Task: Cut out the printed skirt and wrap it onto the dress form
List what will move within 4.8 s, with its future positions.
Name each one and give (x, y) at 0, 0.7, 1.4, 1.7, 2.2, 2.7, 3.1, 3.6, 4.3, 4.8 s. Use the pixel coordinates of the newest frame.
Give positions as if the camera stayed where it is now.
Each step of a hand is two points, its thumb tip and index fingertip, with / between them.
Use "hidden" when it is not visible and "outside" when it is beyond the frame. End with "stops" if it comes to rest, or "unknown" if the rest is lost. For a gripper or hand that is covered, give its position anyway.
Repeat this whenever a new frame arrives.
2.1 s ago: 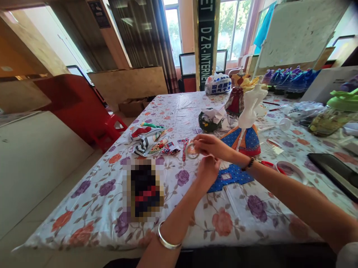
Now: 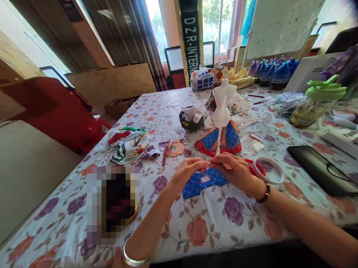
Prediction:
small white tape roll: (209, 163) (210, 158) (212, 157) (212, 157) (209, 156) (212, 156) (209, 156) (208, 156) (209, 155) (208, 158)
left hand: (206, 163)/(205, 173) (212, 164)/(218, 159) (214, 167)/(221, 158) (213, 167)/(219, 161) (215, 167)/(217, 167) (216, 169)/(219, 166) (216, 170)/(219, 165) (215, 170)/(218, 164) (212, 164)/(215, 156) (209, 161)/(211, 161)
right hand: (214, 167)/(211, 163) (214, 153)/(209, 158) (218, 150)/(215, 157) (218, 151)/(213, 151) (217, 165)/(215, 153) (216, 165)/(214, 155) (217, 164)/(214, 158) (216, 164)/(218, 156) (218, 156)/(218, 156) (215, 156)/(215, 158)

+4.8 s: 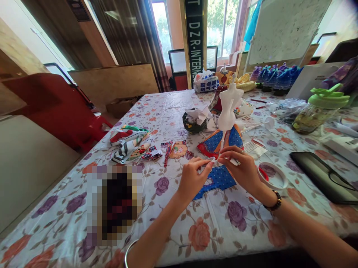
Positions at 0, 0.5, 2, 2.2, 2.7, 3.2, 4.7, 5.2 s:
small white tape roll: (212, 160) (210, 161) (210, 158) (210, 158) (211, 157) (210, 157) hidden (157, 171)
left hand: (213, 163)/(215, 164) (211, 161)/(214, 164) (211, 162)/(215, 158) (211, 162)/(214, 160) (212, 161)/(214, 157) (212, 161)/(214, 157) (166, 159)/(163, 163) (216, 176)/(217, 175)
right hand: (219, 159)/(219, 160) (218, 160)/(217, 162) (219, 159)/(221, 163) (217, 162)/(219, 165) (216, 164)/(217, 167) (216, 163)/(217, 168) (230, 169)/(229, 174) (235, 183)/(237, 188)

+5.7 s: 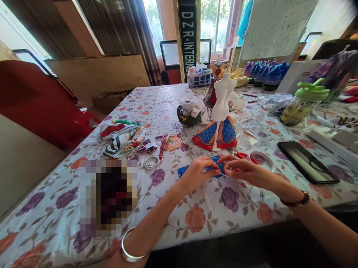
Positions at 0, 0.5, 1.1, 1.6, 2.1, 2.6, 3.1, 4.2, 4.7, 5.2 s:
left hand: (221, 173)/(221, 174) (222, 171)/(220, 172) (214, 167)/(214, 169) (214, 173)/(217, 172) (215, 173)/(217, 172) (214, 173)/(217, 171) (222, 175)/(217, 172) (221, 176)/(217, 172) (220, 175)/(217, 173) (217, 170)/(216, 171)
right hand: (227, 173)/(227, 178) (225, 163)/(227, 168) (225, 167)/(227, 173) (225, 169)/(225, 173) (224, 169)/(224, 173) (223, 169)/(223, 172) (223, 168)/(223, 172) (225, 168)/(226, 168) (222, 169)/(226, 161) (231, 161)/(228, 160)

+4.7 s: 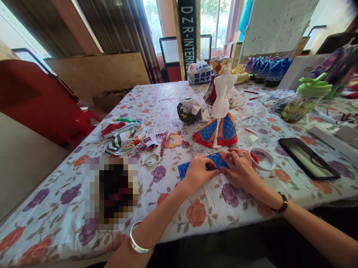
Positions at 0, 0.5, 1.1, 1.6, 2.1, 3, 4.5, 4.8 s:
blue dotted fabric cutout: (213, 162) (212, 163) (208, 165) (204, 156) (195, 145) (199, 146) stops
left hand: (220, 172)/(217, 169) (217, 167)/(217, 167) (213, 167)/(207, 164) (210, 149)/(206, 151) (205, 148)/(197, 148) (207, 151)/(201, 151) stops
right hand: (223, 166)/(226, 158) (231, 157)/(228, 157) (221, 171)/(219, 172) (222, 156)/(219, 152) (212, 148)/(206, 150) (212, 149)/(209, 155) (213, 152)/(207, 151) (213, 152)/(207, 153)

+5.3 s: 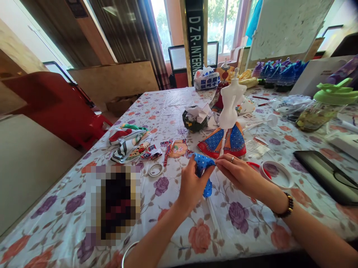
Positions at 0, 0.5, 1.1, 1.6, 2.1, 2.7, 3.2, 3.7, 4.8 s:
right hand: (220, 168)/(213, 169) (220, 168)/(214, 170) (220, 169)/(214, 172) (220, 169)/(214, 171) (220, 169)/(216, 172) (219, 165)/(224, 174) (218, 167)/(218, 171) (221, 167)/(216, 167) (221, 169)/(217, 174)

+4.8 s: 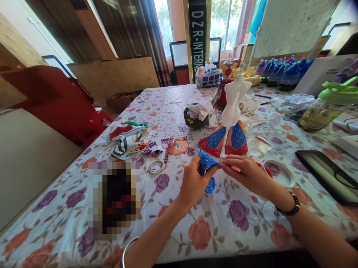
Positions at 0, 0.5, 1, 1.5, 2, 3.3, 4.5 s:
blue dotted fabric cutout: (208, 163) (208, 163) (208, 162) (212, 169) (210, 166) (211, 164) (219, 183)
left hand: (218, 167)/(209, 168) (217, 166)/(209, 167) (219, 166)/(213, 162) (221, 166)/(217, 160) (221, 165)/(215, 158) (221, 165)/(215, 160) (224, 167)/(220, 166)
right hand: (222, 167)/(218, 171) (222, 168)/(218, 171) (224, 168)/(221, 169) (225, 170)/(223, 172) (224, 169)/(222, 172) (229, 157)/(227, 153) (229, 158)/(229, 156)

